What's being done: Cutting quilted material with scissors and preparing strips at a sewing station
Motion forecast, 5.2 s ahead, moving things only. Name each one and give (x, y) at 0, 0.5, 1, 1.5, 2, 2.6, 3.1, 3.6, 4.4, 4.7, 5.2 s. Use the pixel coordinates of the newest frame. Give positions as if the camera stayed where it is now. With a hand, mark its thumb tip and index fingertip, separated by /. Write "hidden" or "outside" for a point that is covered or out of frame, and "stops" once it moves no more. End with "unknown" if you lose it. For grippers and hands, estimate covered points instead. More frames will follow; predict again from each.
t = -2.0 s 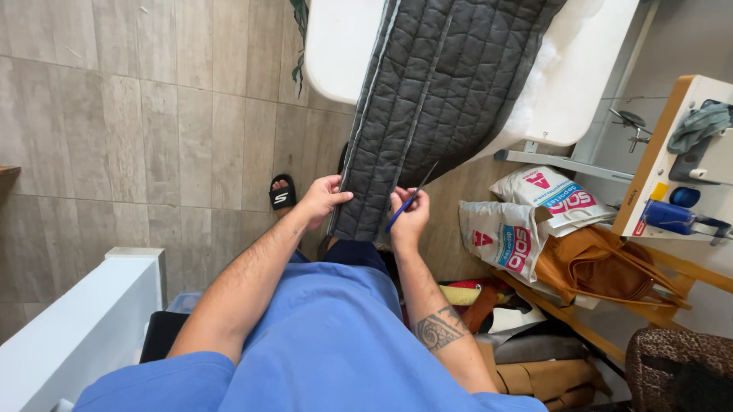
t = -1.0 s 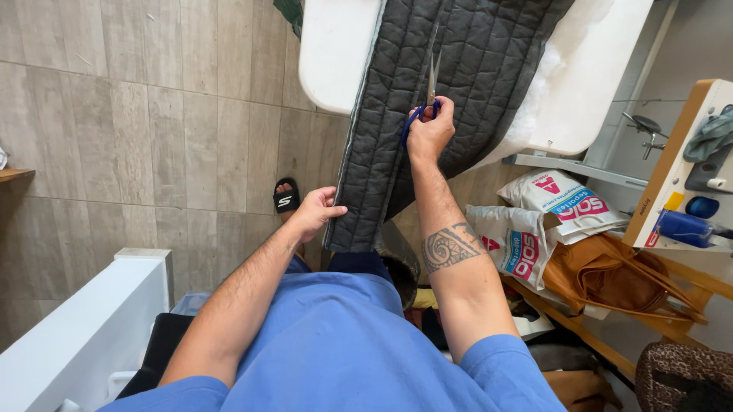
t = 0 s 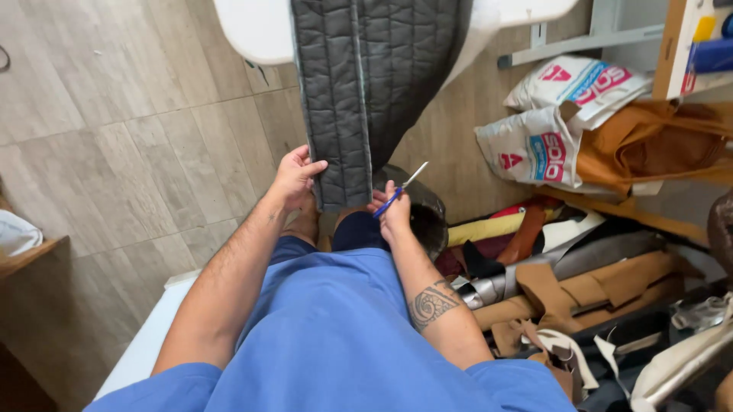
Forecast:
blue-handled scissors: (399, 191) (401, 193) (404, 197) (414, 207) (385, 243) (386, 224) (385, 219) (382, 216) (379, 193) stops
large gray quilted fabric sheet: (410, 63) (397, 106) (404, 105) (407, 109) (399, 117) (401, 120) (402, 120) (400, 121) (397, 116) stops
green and gray quilted strip: (332, 103) (326, 112) (328, 109) (331, 111) (329, 119) (330, 120) (328, 118) (326, 121) (318, 116) stops
left hand: (330, 163)/(327, 145) (330, 160)/(326, 142) (332, 161)/(327, 143) (353, 185)/(337, 165) (350, 183)/(335, 166) (354, 182)/(342, 165) (351, 183)/(342, 165) (347, 184)/(338, 165) (341, 188)/(334, 169) (333, 183)/(329, 169) (317, 169)/(325, 172)
right hand: (390, 179)/(389, 188) (392, 182)/(390, 185) (375, 194)/(398, 192) (398, 200)/(405, 198) (381, 241)/(370, 245) (376, 219)/(378, 243) (377, 215)/(383, 240) (373, 216)/(380, 241) (366, 189)/(375, 219) stops

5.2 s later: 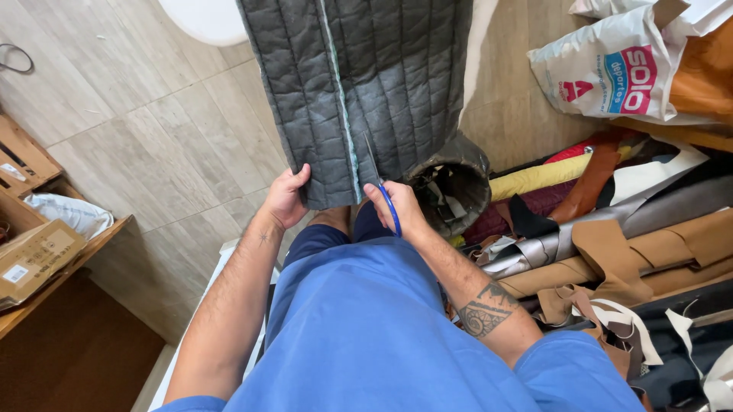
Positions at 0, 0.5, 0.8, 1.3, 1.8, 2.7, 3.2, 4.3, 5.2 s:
blue-handled scissors: (380, 184) (378, 193) (369, 179) (366, 171) (363, 162) (359, 145) (365, 150) (345, 128) (331, 82)
large gray quilted fabric sheet: (401, 80) (394, 74) (393, 64) (391, 59) (393, 49) outside outside outside outside
green and gray quilted strip: hidden hidden hidden hidden hidden hidden (328, 149) (309, 138) (296, 124)
left hand: (312, 163)/(323, 164) (310, 168)/(320, 168) (310, 169)/(319, 167) (310, 169)/(320, 167) (309, 169)/(318, 169) outside (317, 123)/(294, 99) (308, 129)/(282, 97) (302, 138)/(278, 104)
right hand: (366, 184)/(381, 215) (364, 192)/(374, 221) (355, 179)/(369, 206) (350, 172)/(363, 200) (349, 164)/(365, 186) (341, 143)/(355, 164) (352, 153)/(367, 172) (327, 128)/(342, 151) (312, 80)/(328, 112)

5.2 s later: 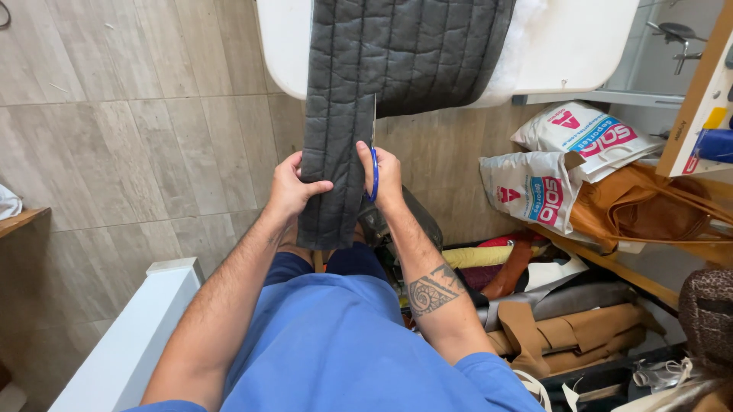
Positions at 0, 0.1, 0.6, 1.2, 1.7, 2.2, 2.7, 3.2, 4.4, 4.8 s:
blue-handled scissors: (373, 149) (375, 141) (368, 117) (371, 84) (371, 69) (377, 44) (375, 54) (378, 102) (372, 36) (371, 39)
large gray quilted fabric sheet: (418, 55) (421, 51) (419, 44) (425, 23) outside stops
green and gray quilted strip: (332, 172) (332, 169) (324, 157) (323, 148) (319, 146) (324, 134) (319, 144) (299, 137) (304, 162) (306, 164)
left hand: (334, 185)/(321, 152) (333, 186)/(319, 153) (326, 187)/(314, 158) (321, 192)/(311, 163) (314, 199)/(299, 170) (321, 198)/(307, 175) (316, 204)/(301, 179) (276, 200)/(279, 170) (304, 210)/(288, 167) (307, 206)/(289, 164)
right hand: (359, 143)/(362, 170) (361, 134)/(364, 161) (353, 109)/(359, 137) (356, 74)/(359, 109) (352, 62)/(359, 105) (360, 37)/(362, 72) (359, 45)/(360, 83) (368, 92)/(357, 116) (355, 29)/(359, 68) (352, 32)/(357, 70)

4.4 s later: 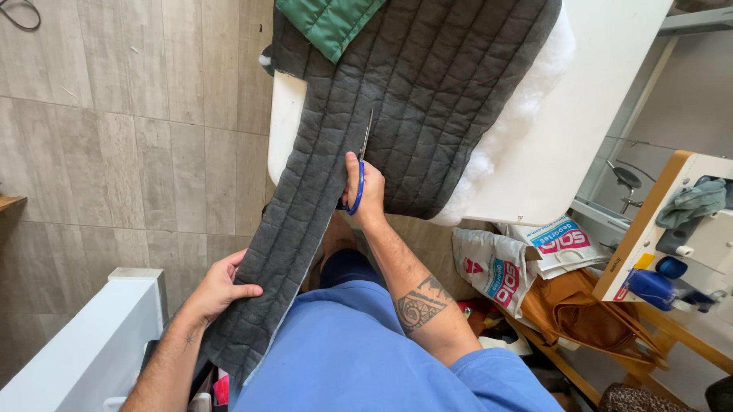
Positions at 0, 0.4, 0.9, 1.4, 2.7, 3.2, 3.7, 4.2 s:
blue-handled scissors: (361, 162) (359, 164) (421, 152) (420, 136) (368, 117) (356, 114) (322, 110) (330, 116)
green and gray quilted strip: (281, 246) (282, 247) (327, 138) (328, 146) (315, 166) (322, 171) (316, 168) (326, 171)
left hand: (270, 294)/(265, 246) (274, 289)/(267, 242) (345, 148)/(301, 116) (334, 136)/(329, 118) (330, 143)/(323, 123) (337, 150)/(331, 132) (334, 149)/(328, 147) (336, 167)/(332, 157)
right hand: (348, 155)/(344, 184) (344, 157)/(343, 187) (412, 162)/(416, 162) (405, 154)/(428, 163) (362, 127)/(390, 130) (352, 129)/(377, 124) (318, 128)/(351, 123) (326, 133)/(348, 123)

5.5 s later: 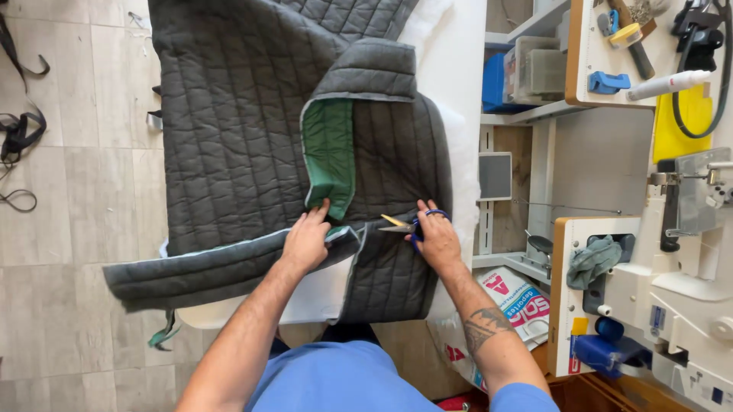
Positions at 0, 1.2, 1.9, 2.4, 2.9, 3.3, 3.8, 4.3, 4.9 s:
blue-handled scissors: (412, 227) (389, 312) hidden hidden hidden hidden hidden hidden hidden
green and gray quilted strip: (330, 120) (296, 313) (99, 377) outside outside outside outside outside outside
green and gray quilted strip: (223, 268) outside outside outside outside outside outside outside outside
left hand: (328, 247)/(329, 231) outside outside outside outside outside unknown
right hand: (404, 235)/(418, 212) outside unknown

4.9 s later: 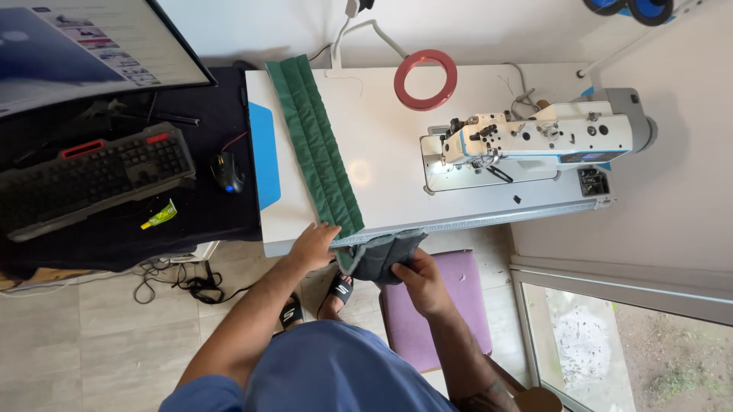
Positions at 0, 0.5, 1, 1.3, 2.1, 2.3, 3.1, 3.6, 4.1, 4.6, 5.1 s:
green and gray quilted strip: (380, 256) (349, 309) (330, 288) (357, 232) (332, 244) (344, 229) (369, 260) (380, 163) (361, 164) stops
wooden chair with purple seat: (441, 315) (441, 315) (441, 315) (441, 315) (441, 315) (441, 315) (441, 315) (441, 315) (441, 315) (447, 317) (455, 337)
left hand: (333, 254)/(340, 227) (349, 341)/(365, 301) (332, 282)/(327, 275) (348, 273)/(333, 273) (316, 267)/(345, 225) (324, 238)/(332, 204) (358, 263)/(359, 239) (328, 227)/(312, 195) (277, 322)/(271, 303) (261, 342)/(256, 326) (259, 341)/(252, 331)
right hand: (389, 266)/(388, 256) (364, 305)/(363, 287) (380, 290)/(375, 266) (371, 256)/(383, 242) (357, 243)/(371, 240) (349, 240)/(360, 243) (353, 275)/(355, 281) (392, 140)/(401, 149) (435, 398)/(443, 389) (464, 408)/outside (467, 409)/outside

